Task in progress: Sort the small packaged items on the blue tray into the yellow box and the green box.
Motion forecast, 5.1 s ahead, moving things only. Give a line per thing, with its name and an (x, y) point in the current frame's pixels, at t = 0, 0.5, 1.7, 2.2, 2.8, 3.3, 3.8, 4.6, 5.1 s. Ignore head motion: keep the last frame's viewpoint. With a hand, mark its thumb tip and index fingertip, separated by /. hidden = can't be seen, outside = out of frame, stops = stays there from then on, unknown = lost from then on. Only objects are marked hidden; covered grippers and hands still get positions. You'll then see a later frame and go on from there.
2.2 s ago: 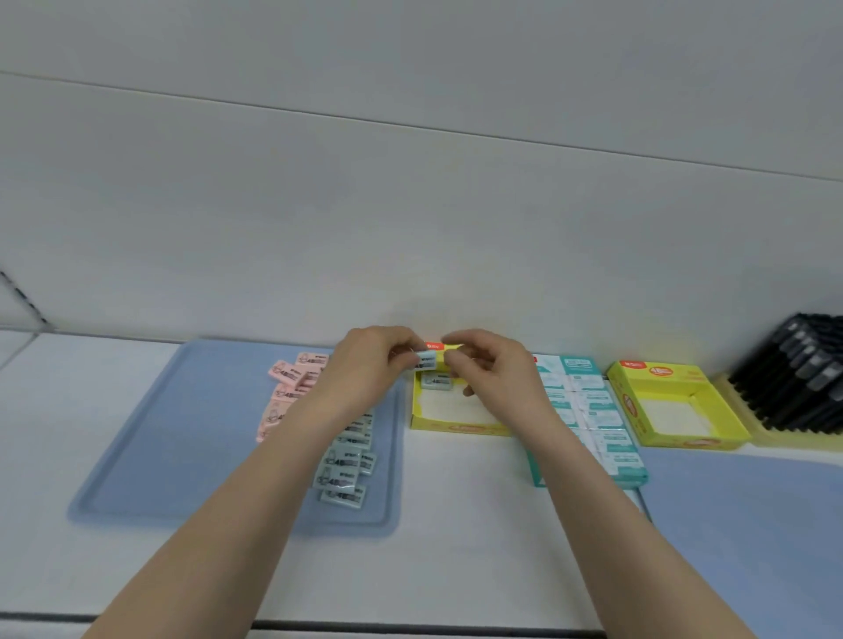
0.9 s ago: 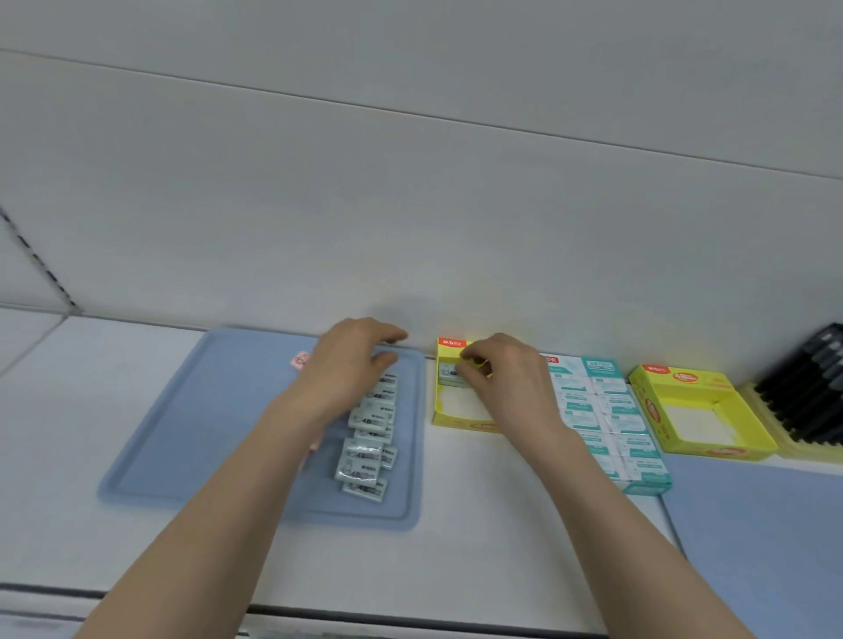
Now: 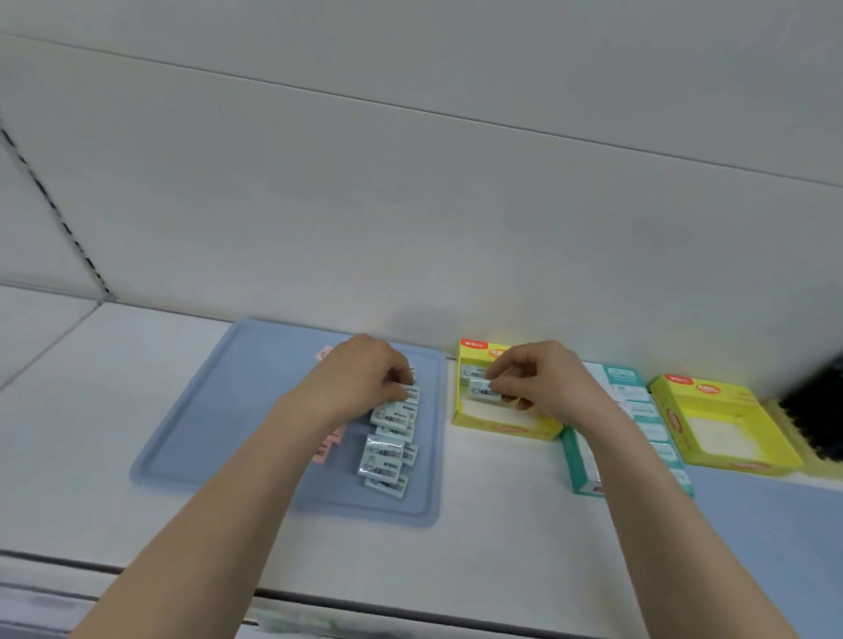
pale green wrapped eraser: (483, 390) (467, 389) (466, 392) hidden hidden hidden hidden hidden hidden
pale green wrapped eraser: (407, 393) (420, 370) (463, 407) (466, 406) (470, 406) hidden hidden hidden hidden
pale green wrapped eraser: hidden hidden hidden (401, 375) (484, 377) (472, 389) hidden hidden hidden
pale green wrapped eraser: hidden hidden hidden (398, 390) (407, 391) (431, 367) (479, 401) hidden hidden
left hand: (406, 386)/(411, 376) (417, 369)/(421, 364) (452, 400)/(463, 370) (382, 384)/(389, 368) (399, 381)/(408, 371) (419, 360)/(427, 357) (452, 377)/(466, 359) (370, 398)/(376, 381) (361, 404)/(378, 374)
right hand: (495, 386)/(489, 381) (477, 403)/(474, 395) (468, 407)/(468, 399) (415, 355)/(409, 352) (491, 382)/(489, 372) (471, 389)/(473, 384) (492, 401)/(491, 395) (432, 388)/(422, 378) (394, 425)/(397, 417)

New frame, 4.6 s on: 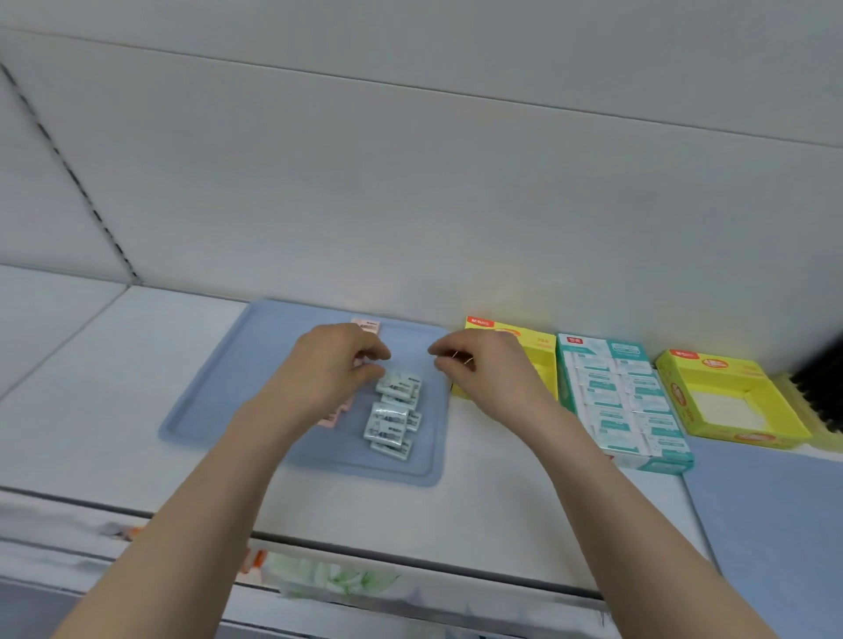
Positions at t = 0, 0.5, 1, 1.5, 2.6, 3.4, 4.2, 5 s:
pale green wrapped eraser: (400, 383) (397, 389) (422, 380) (515, 361) (505, 360) hidden hidden hidden
pale green wrapped eraser: hidden hidden (403, 393) (413, 379) (507, 375) hidden hidden hidden
pale green wrapped eraser: hidden hidden hidden hidden hidden (400, 391) (527, 371) (508, 382)
pale green wrapped eraser: hidden hidden hidden hidden hidden (397, 406) (418, 367) (502, 344)
left hand: (380, 368)/(387, 352) (371, 373)/(388, 346) (390, 365)/(403, 349) (413, 377)/(424, 370) (467, 364)/(472, 333) (374, 392)/(385, 371) (421, 365)/(429, 358) (494, 346)/(505, 329)
right hand: (439, 359)/(430, 351) (403, 393)/(405, 385) (421, 386)/(427, 383) (523, 361)/(528, 364) (519, 373)/(511, 366) (408, 387)/(409, 379) (534, 369)/(525, 364) (518, 344)/(516, 332)

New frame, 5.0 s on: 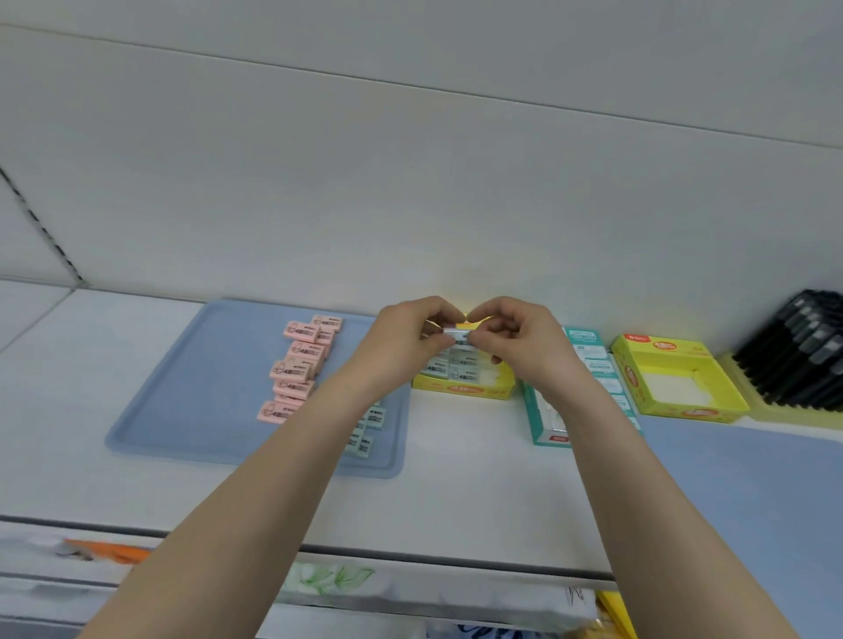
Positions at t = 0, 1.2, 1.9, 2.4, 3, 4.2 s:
pale green wrapped eraser: hidden hidden (361, 394) (475, 331) (466, 354) hidden
pale green wrapped eraser: hidden hidden (343, 411) (373, 375) (421, 349) (435, 368)
left hand: (449, 338)/(460, 321) (397, 359)/(421, 343) (333, 400)/(344, 383) (365, 369)/(371, 364) (411, 344)/(422, 338) (424, 360)/(434, 356)
right hand: (473, 335)/(470, 324) (446, 336)/(441, 336) (361, 392)/(365, 381) (476, 331)/(470, 327) (465, 344)/(466, 347) (463, 371)/(462, 363)

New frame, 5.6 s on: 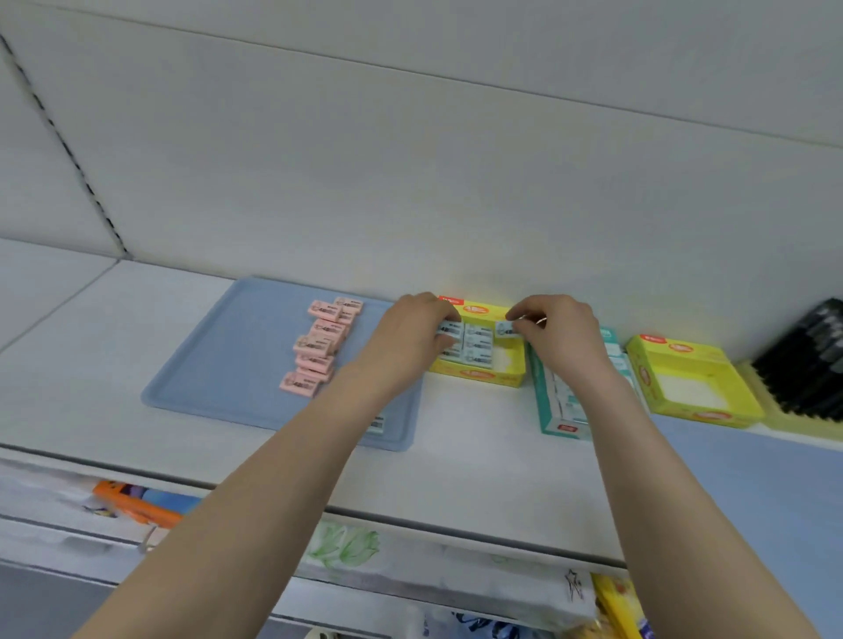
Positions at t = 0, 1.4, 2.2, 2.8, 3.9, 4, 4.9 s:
yellow display box: (692, 381) (692, 381) (692, 381) (692, 381) (714, 379) (709, 378) (560, 347)
pale green wrapped eraser: (507, 328) (478, 330) (480, 330) (480, 330) (480, 330) (480, 330) hidden
pale green wrapped eraser: (377, 424) (377, 424) (368, 424) (447, 338) hidden hidden hidden
left hand: (450, 338)/(454, 317) (456, 324)/(464, 316) (353, 352)/(365, 340) (446, 352)/(436, 332) (453, 336)/(445, 312) (453, 339)/(444, 315) (489, 334)/(470, 324)
right hand: (517, 321)/(506, 320) (491, 325)/(486, 320) (361, 432)/(371, 420) (452, 343)/(450, 330) (648, 362)/(653, 359) (657, 380)/(647, 376) (623, 362)/(619, 339)

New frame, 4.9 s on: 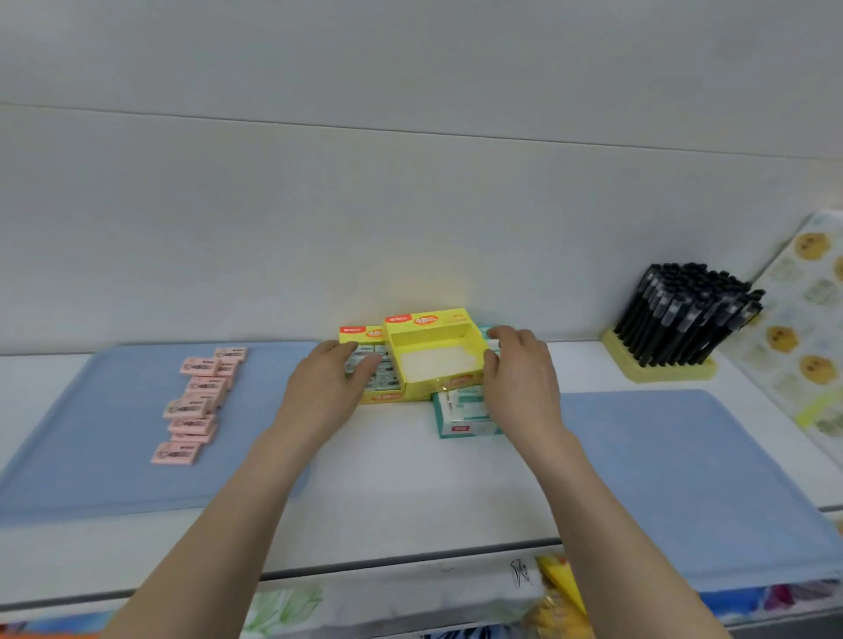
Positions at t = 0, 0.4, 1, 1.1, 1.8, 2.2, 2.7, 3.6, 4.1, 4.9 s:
yellow display box: (377, 365) (379, 361) (434, 364) (444, 366) (452, 364) stops
yellow display box: (437, 352) (507, 354) (507, 354) (507, 354) (473, 345) (384, 346) (369, 370) (331, 358) stops
green box of erasers: (477, 402) (477, 402) (477, 402) (555, 395) (546, 380) stops
blue tray: (688, 477) (685, 481) (724, 460) (702, 451) stops
pink wrapped eraser: hidden hidden hidden hidden hidden hidden hidden (206, 361) (224, 334) (324, 349)
pink wrapped eraser: (199, 366) (199, 366) (199, 366) (199, 366) (199, 366) (199, 366) (199, 366) (195, 366) (190, 304) (293, 358)
left hand: (371, 354)/(356, 346) (401, 358)/(374, 363) (462, 365)/(434, 376) (471, 367)/(442, 374) (422, 353)/(432, 358) (344, 351)/(335, 312) (341, 367)/(308, 357) (196, 373)/(200, 359) (178, 304)/(184, 312) (291, 351)/(296, 349)
right hand: (497, 353)/(492, 332) (550, 411)/(548, 401) (614, 380)/(598, 366) (589, 349)/(578, 338) (531, 370)/(498, 368) (450, 378)/(422, 359) (433, 393)/(430, 385) (220, 365)/(222, 350) (243, 340)/(246, 335) (342, 361)/(334, 358)

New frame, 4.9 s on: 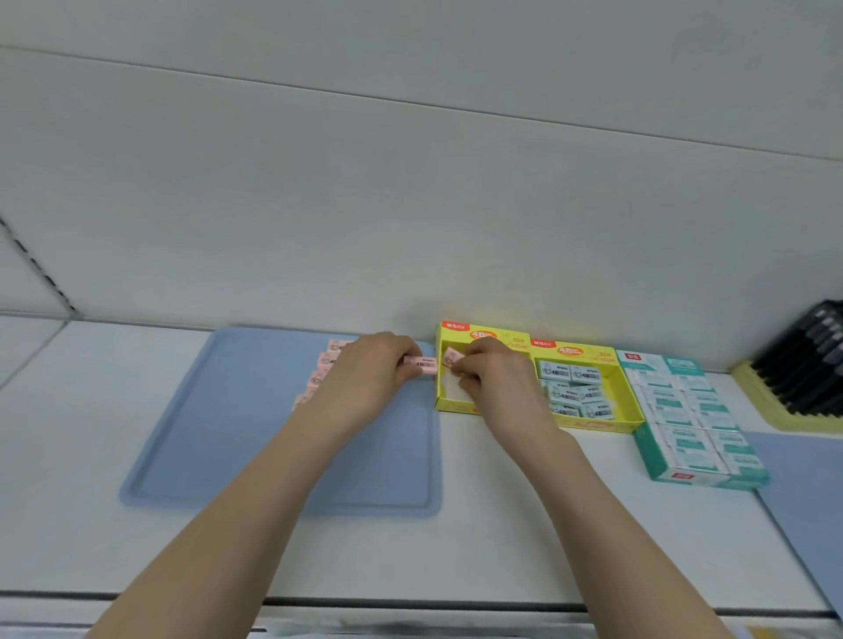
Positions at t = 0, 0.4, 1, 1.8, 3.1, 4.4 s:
pink wrapped eraser: (420, 364) (442, 352) (463, 376) (453, 376) (456, 382) (456, 382)
pink wrapped eraser: hidden hidden hidden hidden (467, 361) (454, 390)
pink wrapped eraser: hidden hidden hidden hidden (384, 371) (422, 383)
left hand: (419, 355)/(420, 352) (437, 350)/(437, 338) (467, 387)/(448, 339) (458, 399)/(444, 336) (390, 376)/(384, 368) (432, 380)/(427, 372)
right hand: (466, 371)/(454, 365) (471, 357)/(457, 353) (463, 377)/(462, 369) (454, 384)/(454, 372) (483, 358)/(475, 353) (462, 391)/(460, 388)

